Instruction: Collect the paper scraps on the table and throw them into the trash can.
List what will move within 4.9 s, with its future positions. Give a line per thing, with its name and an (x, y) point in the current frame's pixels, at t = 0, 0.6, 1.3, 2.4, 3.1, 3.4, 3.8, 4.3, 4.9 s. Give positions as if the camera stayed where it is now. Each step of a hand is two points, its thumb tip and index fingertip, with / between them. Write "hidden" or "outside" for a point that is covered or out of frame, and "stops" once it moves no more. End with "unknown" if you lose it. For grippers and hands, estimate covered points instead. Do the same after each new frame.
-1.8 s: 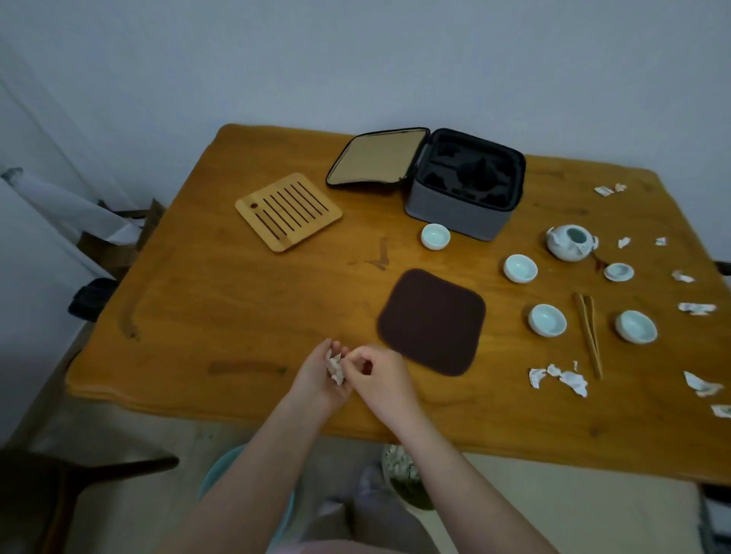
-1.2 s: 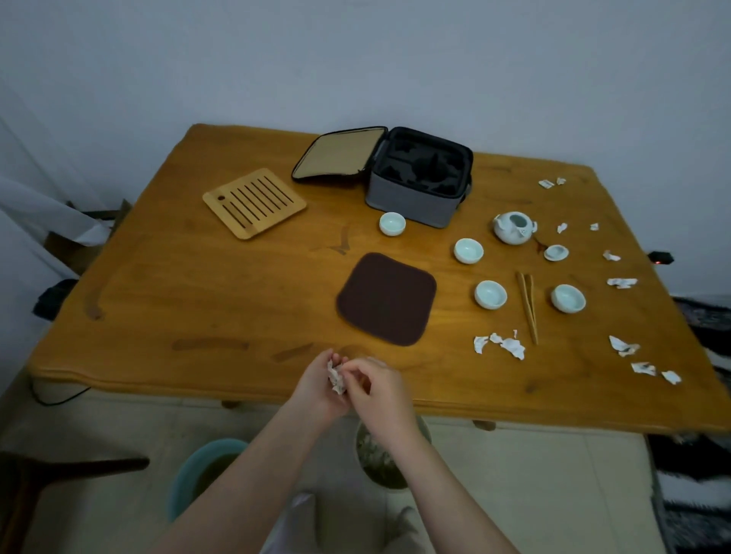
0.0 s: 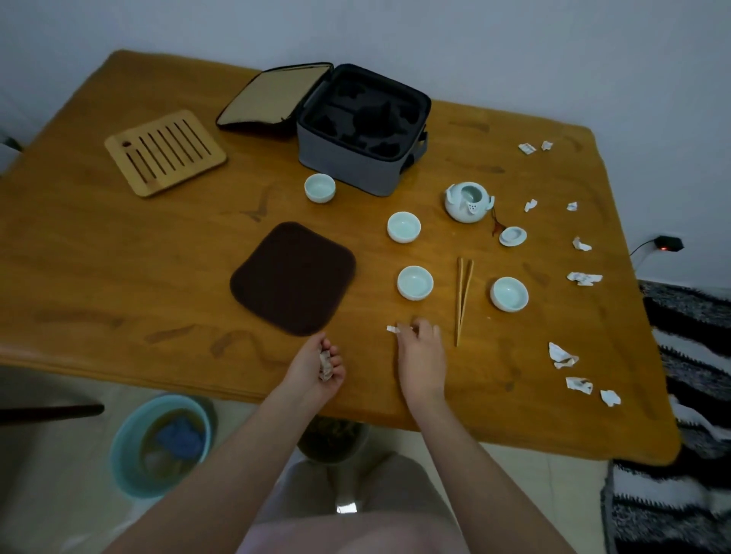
bunch of white paper scraps: (327, 366) (403, 355) (397, 367) (488, 366) (524, 431) (568, 435) (576, 411) (584, 352) (560, 338)
cluster of torn paper scraps: (394, 329) (425, 330) hidden hidden hidden hidden hidden hidden hidden
three white paper scraps: (579, 379) (579, 379) (579, 379) (579, 379) (579, 379) (560, 363) (576, 350) (600, 332) hidden
left hand: (328, 334)/(330, 344) (394, 332)/(414, 327) (381, 336)/(396, 344) (458, 340)/(483, 353) (491, 404)/(519, 416) (533, 413)/(563, 425) (541, 387)/(571, 398) (566, 332)/(588, 330) (543, 318)/(569, 322)
right hand: (397, 338)/(403, 320) (411, 327)/(404, 323) (440, 348)/(419, 326) (528, 348)/(513, 349) (564, 397)/(555, 356) (552, 375)/(548, 359) (534, 359)/(562, 355) (568, 304)/(593, 327) (612, 338)/(573, 316)

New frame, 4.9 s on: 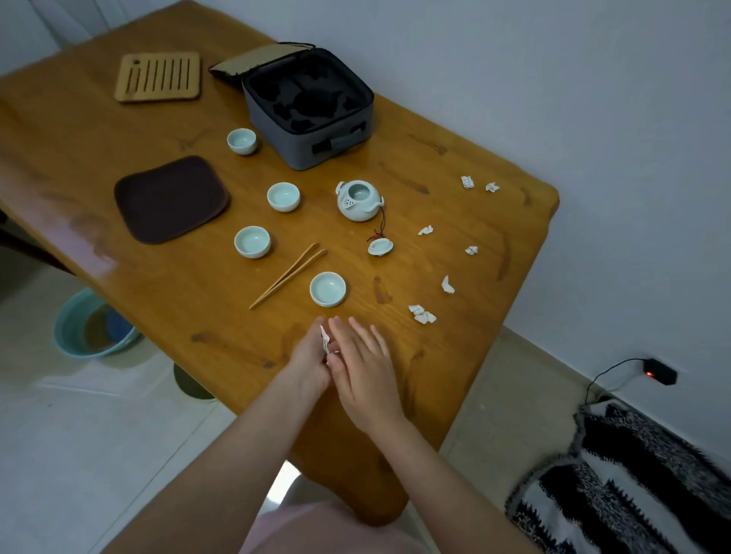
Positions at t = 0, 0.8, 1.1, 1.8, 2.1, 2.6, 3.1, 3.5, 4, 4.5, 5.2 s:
bunch of white paper scraps: (328, 342) (333, 359) (326, 353) (375, 332) (391, 324) (417, 312) (425, 306) (417, 301) (409, 286) (412, 267) (424, 240)
left hand: (329, 318)/(340, 330) (326, 333)/(335, 347) (328, 324)/(338, 338) (371, 291)/(373, 307) (379, 284)/(384, 298) (405, 274)/(412, 284) (413, 271)/(420, 282) (405, 265)/(410, 276) (393, 251)/(401, 263) (395, 233)/(404, 243) (400, 211)/(414, 220)
right hand: (335, 348)/(331, 319) (340, 345)/(339, 345) (327, 347)/(320, 342) (411, 308)/(425, 279) (427, 304)/(427, 288) (453, 242)/(459, 254) (451, 257)/(463, 254) (433, 232)/(446, 241) (417, 245)/(431, 244) (473, 199)/(475, 183) (477, 171)/(485, 186)

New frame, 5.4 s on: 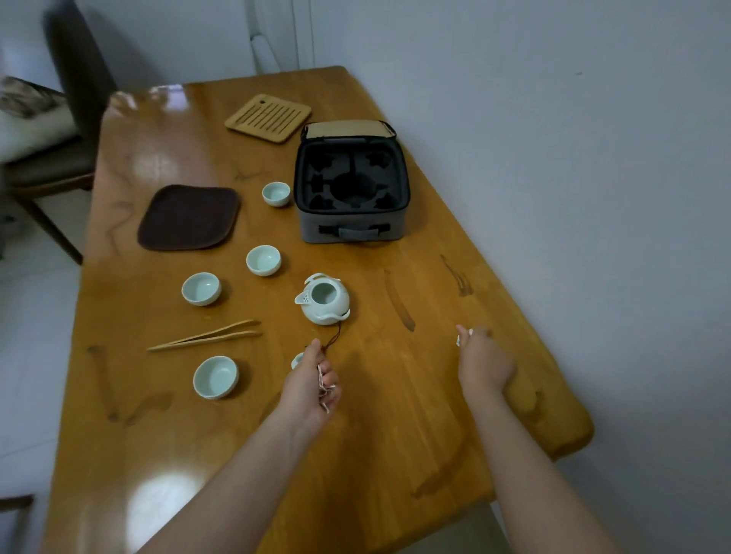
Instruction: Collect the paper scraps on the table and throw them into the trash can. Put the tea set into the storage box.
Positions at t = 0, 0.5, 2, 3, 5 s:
bunch of white paper scraps: (324, 388) (289, 397) outside (45, 342) hidden
folded white paper scrap: (461, 337) hidden outside hidden hidden
left hand: (322, 339)/(322, 358) (284, 347)/(286, 364) (6, 380)/outside (60, 313)/(59, 328) unknown
right hand: (464, 327)/(477, 342) (474, 342)/(469, 352) outside (64, 332)/(56, 334) unknown

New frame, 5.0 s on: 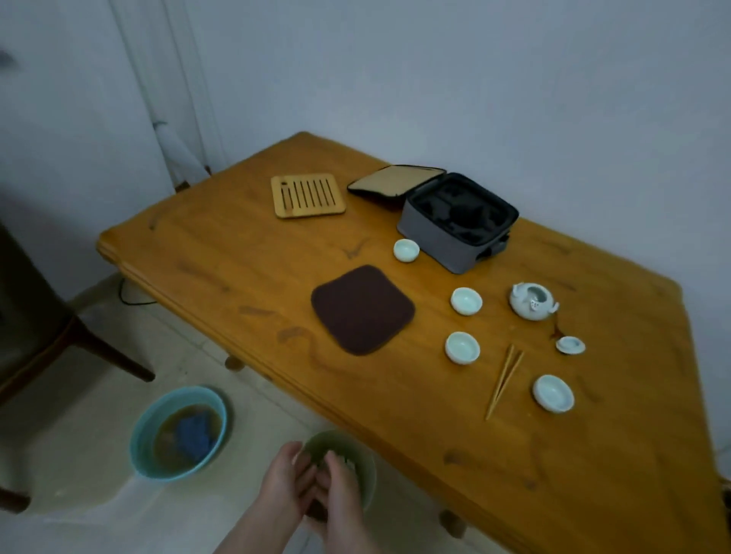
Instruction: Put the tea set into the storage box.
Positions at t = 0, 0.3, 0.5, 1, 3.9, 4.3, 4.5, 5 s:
pale celadon teacup: (405, 250) (405, 250) (405, 250) (405, 250) (432, 210) (434, 204) (434, 206) (426, 199)

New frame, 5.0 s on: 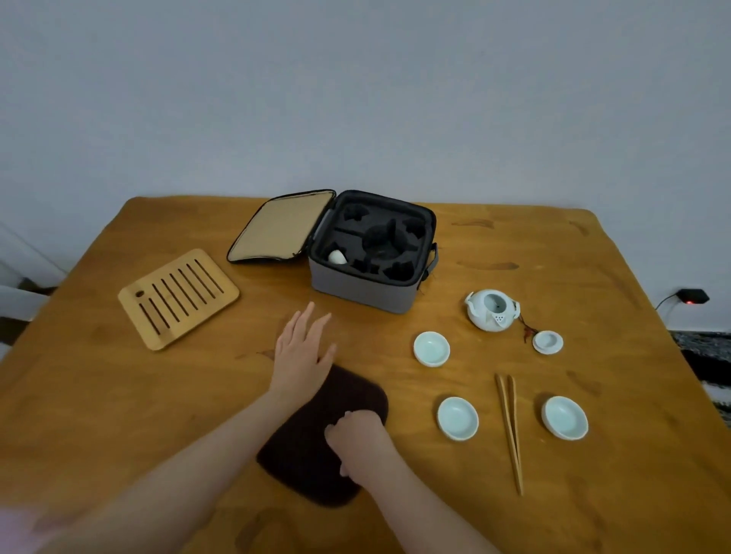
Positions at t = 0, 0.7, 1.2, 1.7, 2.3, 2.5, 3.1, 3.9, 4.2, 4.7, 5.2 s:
pale celadon teacup: (458, 418) (449, 415) (444, 307) (393, 263) (381, 291) (381, 293) (377, 293) (386, 298) stops
pale celadon teacup: (432, 348) (432, 348) (432, 348) (432, 348) (432, 348) (432, 348) (431, 343) (430, 337) (435, 257) (420, 255) (423, 258)
left hand: (332, 343)/(328, 314) (354, 442)/(343, 392) (364, 303)/(359, 261) (342, 294)/(347, 281) (349, 282)/(300, 268) (347, 287)/(304, 267) (339, 293)/(302, 268) (362, 289)/(337, 261) (389, 283)/(374, 260) (395, 289)/(378, 260) (399, 293)/(375, 253)
right hand: (353, 461)/(340, 430) (434, 428)/(453, 387) (423, 316)/(449, 294) (383, 272)/(405, 267) (381, 286)/(384, 281) (387, 287)/(382, 281) (383, 287)/(387, 291) (411, 341)/(434, 319) (419, 262)/(442, 238) (425, 265)/(417, 228) (430, 265)/(426, 246)

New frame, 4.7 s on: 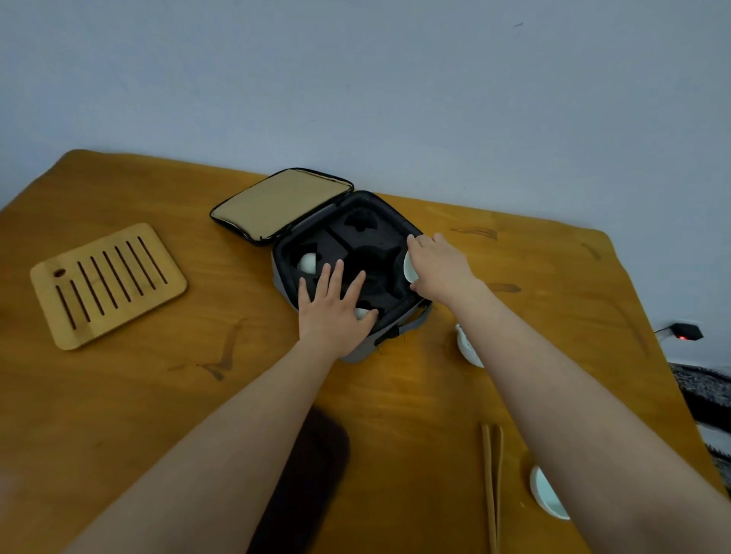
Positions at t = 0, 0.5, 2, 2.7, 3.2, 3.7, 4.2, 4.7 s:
pale celadon teacup: (548, 493) (548, 493) (548, 493) (545, 485) (530, 396) (404, 229) (354, 216) (351, 222)
left hand: (377, 306)/(361, 266) (381, 310)/(357, 258) (427, 373)/(427, 324) (424, 464)/(420, 397) (396, 353)/(393, 305) (383, 309)/(342, 263) (379, 309)/(348, 260) (378, 308)/(349, 260)
right hand: (416, 279)/(412, 232) (422, 280)/(419, 256) (465, 376)/(453, 355) (526, 482)/(529, 446) (491, 392)/(526, 365) (395, 248)/(409, 203) (378, 224)/(349, 196) (358, 217)/(368, 225)

